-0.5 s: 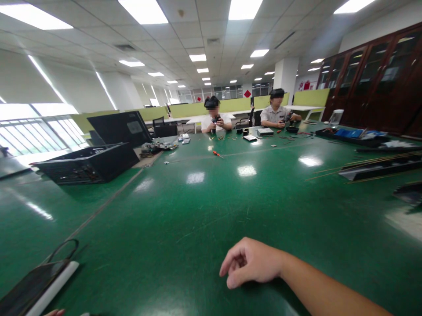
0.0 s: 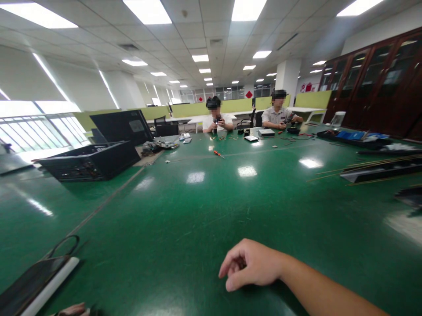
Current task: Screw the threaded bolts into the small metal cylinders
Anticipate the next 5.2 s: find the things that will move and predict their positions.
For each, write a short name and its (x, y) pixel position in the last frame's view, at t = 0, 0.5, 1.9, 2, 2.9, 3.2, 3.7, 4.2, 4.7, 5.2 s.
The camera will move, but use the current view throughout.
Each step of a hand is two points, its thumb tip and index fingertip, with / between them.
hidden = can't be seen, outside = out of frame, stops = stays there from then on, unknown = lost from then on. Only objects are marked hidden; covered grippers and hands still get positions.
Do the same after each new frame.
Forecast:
small metal cylinder with black shaft: hidden (156, 248) (228, 228) stops
small metal coil spring: hidden (152, 245) (237, 227) stops
right hand: (227, 299)/(220, 282) (228, 258)/(222, 240) (238, 232)/(233, 228) (238, 232)/(234, 231) (239, 232)/(235, 233) stops

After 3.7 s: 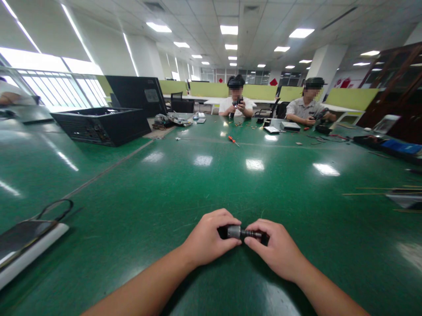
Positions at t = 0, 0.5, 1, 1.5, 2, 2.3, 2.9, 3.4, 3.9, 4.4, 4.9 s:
small metal cylinder with black shaft: (235, 232) (236, 232) (236, 232) (235, 232) (235, 232) (236, 232) (235, 232) (235, 231) (234, 229) (233, 227) (231, 224)
small metal coil spring: (249, 233) (249, 234) (248, 233) (248, 233) (249, 233) (249, 233) (249, 233) (250, 232) (251, 229) (254, 226) (257, 223)
left hand: (238, 241)/(242, 229) (238, 240)/(242, 228) (239, 240)/(243, 230) (239, 239)/(243, 229) (239, 239)/(243, 228) (239, 239)/(242, 229) (238, 240)/(243, 228) (238, 239)/(242, 228) (238, 238)/(241, 226) (238, 237)/(240, 224) (236, 232)/(239, 219)
right hand: (248, 239)/(244, 238) (248, 239)/(245, 238) (248, 239)/(245, 239) (248, 239)/(245, 237) (248, 239)/(244, 238) (247, 238)/(244, 237) (248, 240)/(245, 238) (247, 235)/(245, 236) (250, 233)/(246, 233) (252, 230)/(249, 230) (253, 226)/(251, 228)

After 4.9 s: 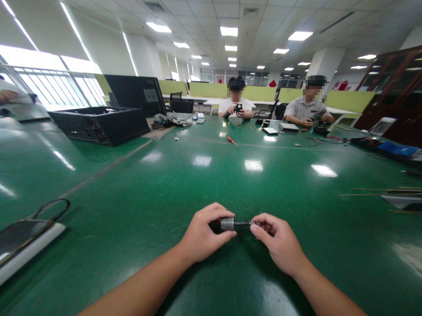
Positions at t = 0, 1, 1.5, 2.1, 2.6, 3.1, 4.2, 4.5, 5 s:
small metal cylinder with black shaft: (229, 224) (220, 212) (90, 276) outside outside outside (97, 276) (222, 226) (234, 232)
small metal coil spring: (255, 224) (272, 209) (275, 211) (245, 258) (227, 294) (26, 307) (86, 270) (226, 222) (245, 231)
left hand: (234, 232)/(237, 220) (227, 215)/(224, 204) (101, 278)/(98, 247) outside (221, 306)/(225, 284) (33, 306)/(30, 291) (123, 275)/(111, 255) (226, 235)/(226, 221) (238, 241)/(238, 228)
right hand: (251, 226)/(249, 228) (277, 203)/(271, 223) (279, 208)/(270, 219) (251, 257)/(241, 263) (255, 292)/(234, 297) (251, 272)/(233, 264) (244, 269)/(232, 251) (239, 243)/(239, 208) (240, 251)/(236, 219)

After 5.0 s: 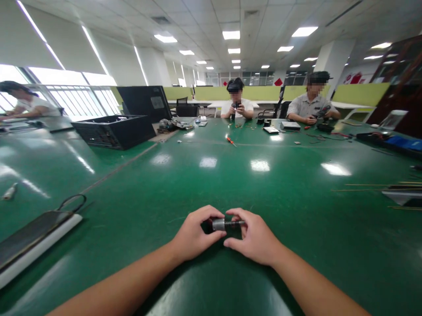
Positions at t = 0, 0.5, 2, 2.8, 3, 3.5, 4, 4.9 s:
small metal cylinder with black shaft: (220, 225) (219, 227) (217, 227) (216, 226) (216, 225) (215, 225) (214, 225) (203, 203)
small metal coil spring: (231, 224) (233, 229) (233, 227) (236, 226) (237, 225) (240, 225) (242, 223) (256, 205)
left hand: (224, 233)/(225, 222) (222, 235)/(224, 225) (223, 235)/(225, 223) (223, 234)/(224, 223) (223, 234)/(224, 222) (223, 233)/(224, 222) (223, 233)/(223, 221) (209, 207)/(210, 197)
right hand: (226, 242)/(224, 214) (231, 235)/(227, 231) (232, 230)/(231, 231) (234, 230)/(232, 228) (235, 229)/(233, 228) (235, 227)/(236, 230) (236, 222)/(239, 232) (257, 197)/(255, 217)

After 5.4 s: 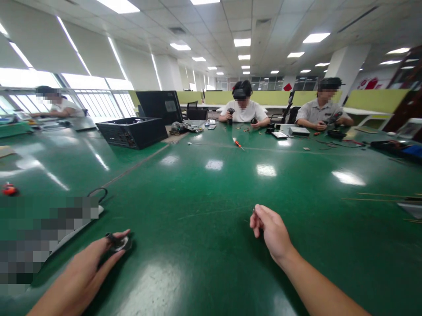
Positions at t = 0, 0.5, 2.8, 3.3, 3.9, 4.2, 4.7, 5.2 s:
small metal cylinder with black shaft: (120, 243) (101, 258) (123, 237) (226, 223) stops
small metal coil spring: (255, 210) (228, 263) (114, 236) (236, 221) (240, 227) (241, 228) (243, 227) (245, 226)
left hand: (125, 250)/(129, 233) (201, 279)/(208, 252) (136, 244)/(133, 224) (232, 232)/(238, 215) (232, 236)/(234, 222) (233, 237)/(236, 223) (233, 235)/(234, 222) (232, 231)/(233, 220)
right hand: (256, 204)/(253, 221) (229, 260)/(224, 275) (225, 273)/(217, 262) (256, 234)/(250, 208) (241, 234)/(238, 229) (240, 232)/(237, 232) (241, 230)/(240, 233) (242, 228)/(241, 232)

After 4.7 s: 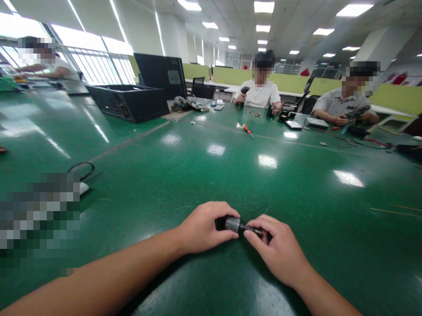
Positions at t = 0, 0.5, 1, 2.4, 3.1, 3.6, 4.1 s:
small metal cylinder with black shaft: (234, 225) (232, 222) (231, 219) (223, 212) (186, 213) (144, 229) (27, 272)
small metal coil spring: (250, 229) (252, 228) (252, 226) (256, 221) (272, 210) (268, 214) (250, 248)
left hand: (237, 237)/(239, 222) (236, 233)/(239, 219) (233, 228)/(238, 215) (224, 220)/(234, 209) (187, 223)/(193, 203) unknown
right hand: (247, 232)/(245, 235) (249, 231)/(246, 233) (250, 229)/(248, 230) (252, 224)/(251, 225) (277, 206)/(265, 223) (272, 207)/(262, 225) (259, 253)/(246, 257)

